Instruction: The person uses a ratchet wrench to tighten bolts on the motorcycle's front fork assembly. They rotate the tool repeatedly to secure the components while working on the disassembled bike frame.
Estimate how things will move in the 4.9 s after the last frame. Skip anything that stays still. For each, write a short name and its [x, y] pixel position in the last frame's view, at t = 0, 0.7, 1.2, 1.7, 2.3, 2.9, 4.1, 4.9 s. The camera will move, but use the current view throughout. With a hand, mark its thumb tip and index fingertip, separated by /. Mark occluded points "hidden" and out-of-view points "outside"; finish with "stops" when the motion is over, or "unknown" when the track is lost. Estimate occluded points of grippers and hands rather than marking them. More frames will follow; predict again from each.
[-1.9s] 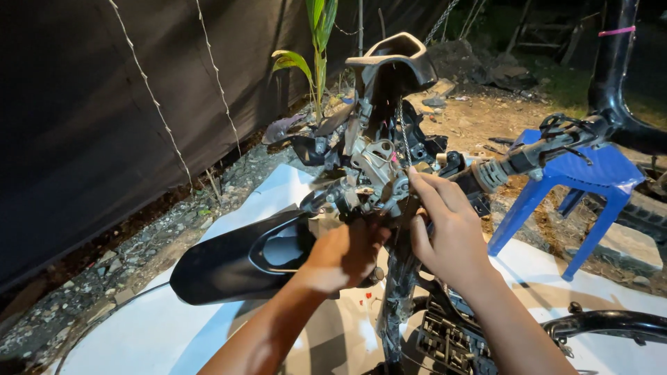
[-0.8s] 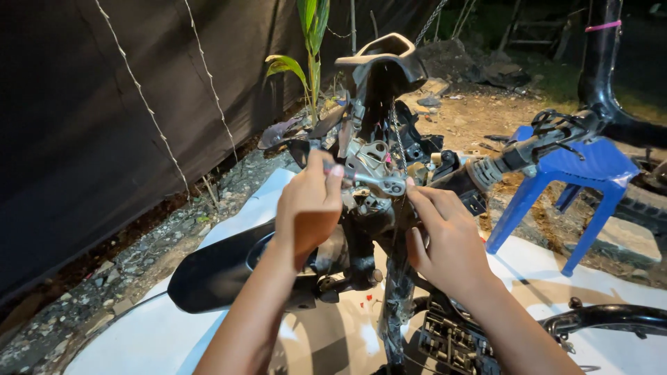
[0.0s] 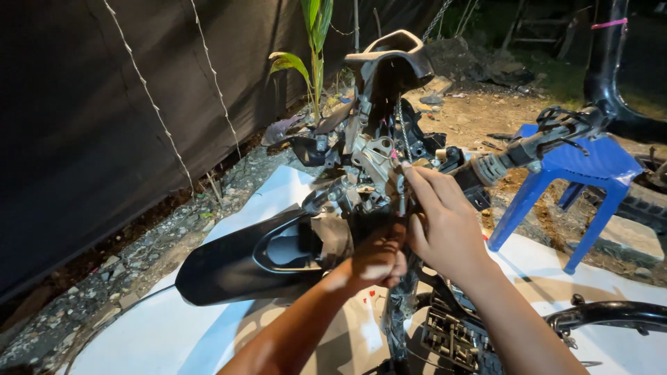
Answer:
ratchet wrench with red and black handle: [401, 206] [360, 157] [354, 179] [394, 206] [374, 204] [359, 177] [401, 210] [359, 206]
left hand: [397, 254]/[406, 231] [357, 141]/[340, 154] [343, 178]/[326, 188] [382, 229]/[382, 242] [363, 217]/[356, 242] [338, 168]/[333, 182] [395, 251]/[391, 274] [349, 193]/[345, 193]
right hand: [419, 215]/[411, 167] [419, 220]/[412, 177] [417, 219]/[412, 175] [416, 217]/[409, 166] [420, 214]/[407, 165] [414, 216]/[413, 173] [413, 217]/[406, 167] [379, 250]/[383, 206]

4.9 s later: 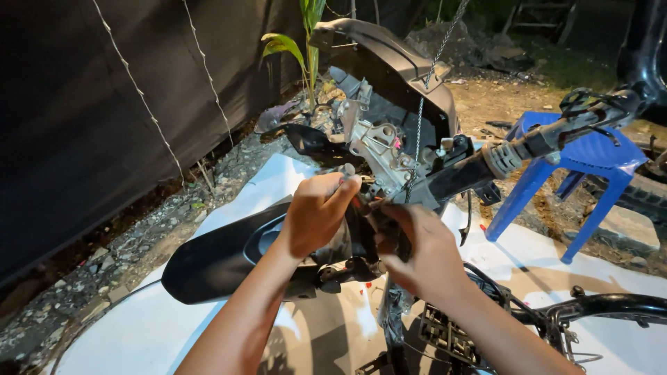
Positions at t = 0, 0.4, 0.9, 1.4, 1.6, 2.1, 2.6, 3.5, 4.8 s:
ratchet wrench with red and black handle: [367, 204] [403, 186] [479, 190] [484, 187] [459, 184] [378, 199] [360, 188] [358, 171] [364, 174]
left hand: [356, 190]/[351, 190] [378, 181]/[373, 192] [401, 187]/[414, 159] [404, 168]/[407, 162] [407, 179]/[405, 160] [374, 205]/[372, 191] [360, 186]/[360, 182] [365, 178]/[364, 168] [368, 179]/[361, 172]
right hand: [388, 251]/[392, 204] [399, 237]/[398, 221] [467, 202]/[458, 209] [473, 200]/[463, 205] [459, 197]/[454, 188] [402, 199]/[432, 176] [391, 190]/[420, 177] [390, 185]/[412, 178] [406, 187]/[421, 170]

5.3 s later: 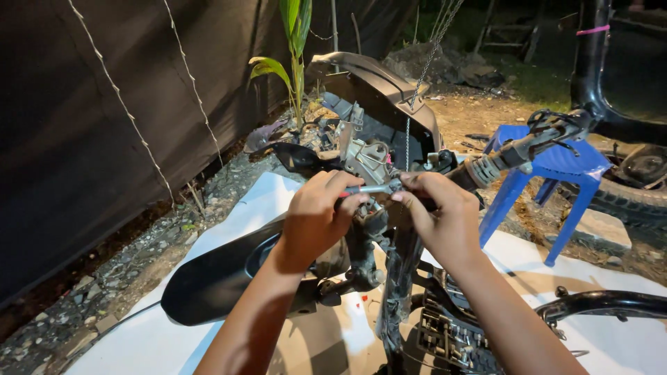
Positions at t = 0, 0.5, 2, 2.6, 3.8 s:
ratchet wrench with red and black handle: [354, 190] [363, 207] [372, 208] [365, 204] [359, 196]
left hand: [365, 195]/[358, 184] [369, 208]/[361, 206] [374, 213]/[354, 217] [361, 215]/[345, 208] [333, 209]/[333, 174]

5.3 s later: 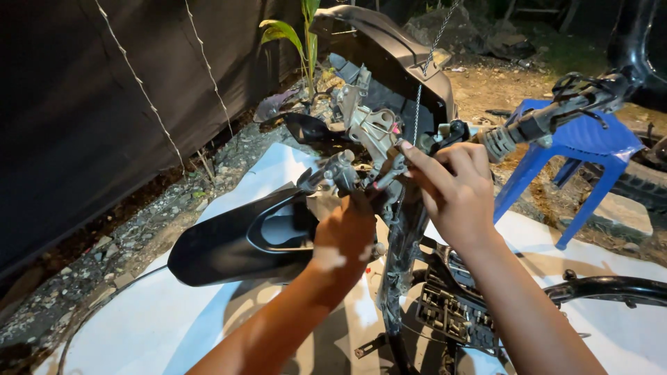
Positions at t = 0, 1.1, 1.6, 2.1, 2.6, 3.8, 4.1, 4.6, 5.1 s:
ratchet wrench with red and black handle: [376, 185] [365, 153] [385, 184] [373, 147] [379, 193] [367, 149] [370, 188] [367, 147] [378, 194]
left hand: [360, 214]/[353, 201] [331, 169]/[329, 166] [368, 227]/[378, 212] [343, 145]/[337, 127] [371, 212]/[362, 209] [331, 150]/[336, 132] [347, 211]/[346, 208] [329, 147]/[331, 127] [362, 225]/[357, 214]
right hand: [412, 173]/[404, 145] [411, 170]/[418, 143] [428, 171]/[420, 142] [411, 172]/[431, 158] [421, 178]/[408, 147] [404, 177]/[422, 161] [417, 176]/[420, 158] [400, 179]/[418, 165] [415, 175]/[411, 154]

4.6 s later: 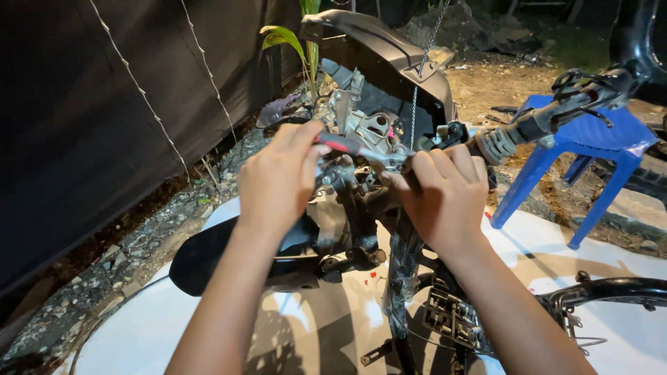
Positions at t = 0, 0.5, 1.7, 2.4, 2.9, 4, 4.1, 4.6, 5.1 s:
ratchet wrench with red and black handle: [356, 149] [373, 196] [354, 155] [374, 191] [354, 160] [374, 195] [389, 200] [355, 163] [386, 195]
left hand: [317, 150]/[319, 129] [357, 227]/[351, 217] [314, 159]/[315, 144] [363, 215]/[354, 215] [310, 162]/[319, 145] [354, 228]/[355, 222] [366, 231]/[377, 221] [314, 178]/[322, 153] [362, 232]/[368, 216]
right hand: [392, 180]/[410, 166] [407, 176]/[402, 155] [396, 175]/[410, 166] [412, 173]/[408, 161] [402, 179]/[422, 176] [412, 163]/[422, 175] [412, 167]/[411, 167] [405, 178]/[424, 177] [419, 178]/[414, 158]

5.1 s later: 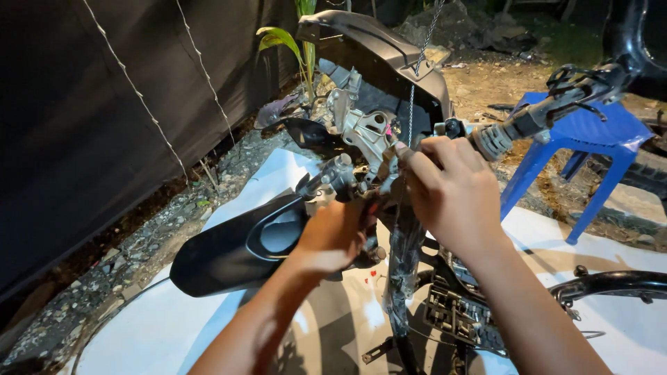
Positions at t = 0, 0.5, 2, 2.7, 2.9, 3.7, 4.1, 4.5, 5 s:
ratchet wrench with red and black handle: [381, 193] [353, 142] [369, 195] [371, 188] [376, 193] [391, 186] [388, 201] [393, 182] [396, 200]
left hand: [359, 229]/[364, 214] [315, 142]/[323, 119] [368, 208]/[360, 220] [319, 164]/[323, 184] [344, 178]/[346, 186] [379, 169]/[379, 139] [390, 161]/[397, 147] [400, 163]/[405, 146] [397, 160]/[403, 144]
right hand: [413, 174]/[407, 155] [400, 177]/[414, 163] [385, 181]/[408, 133] [380, 170]/[406, 150] [381, 173]/[403, 143] [399, 199]/[403, 145] [390, 213]/[416, 192] [359, 222]/[366, 207] [389, 216]/[407, 223]

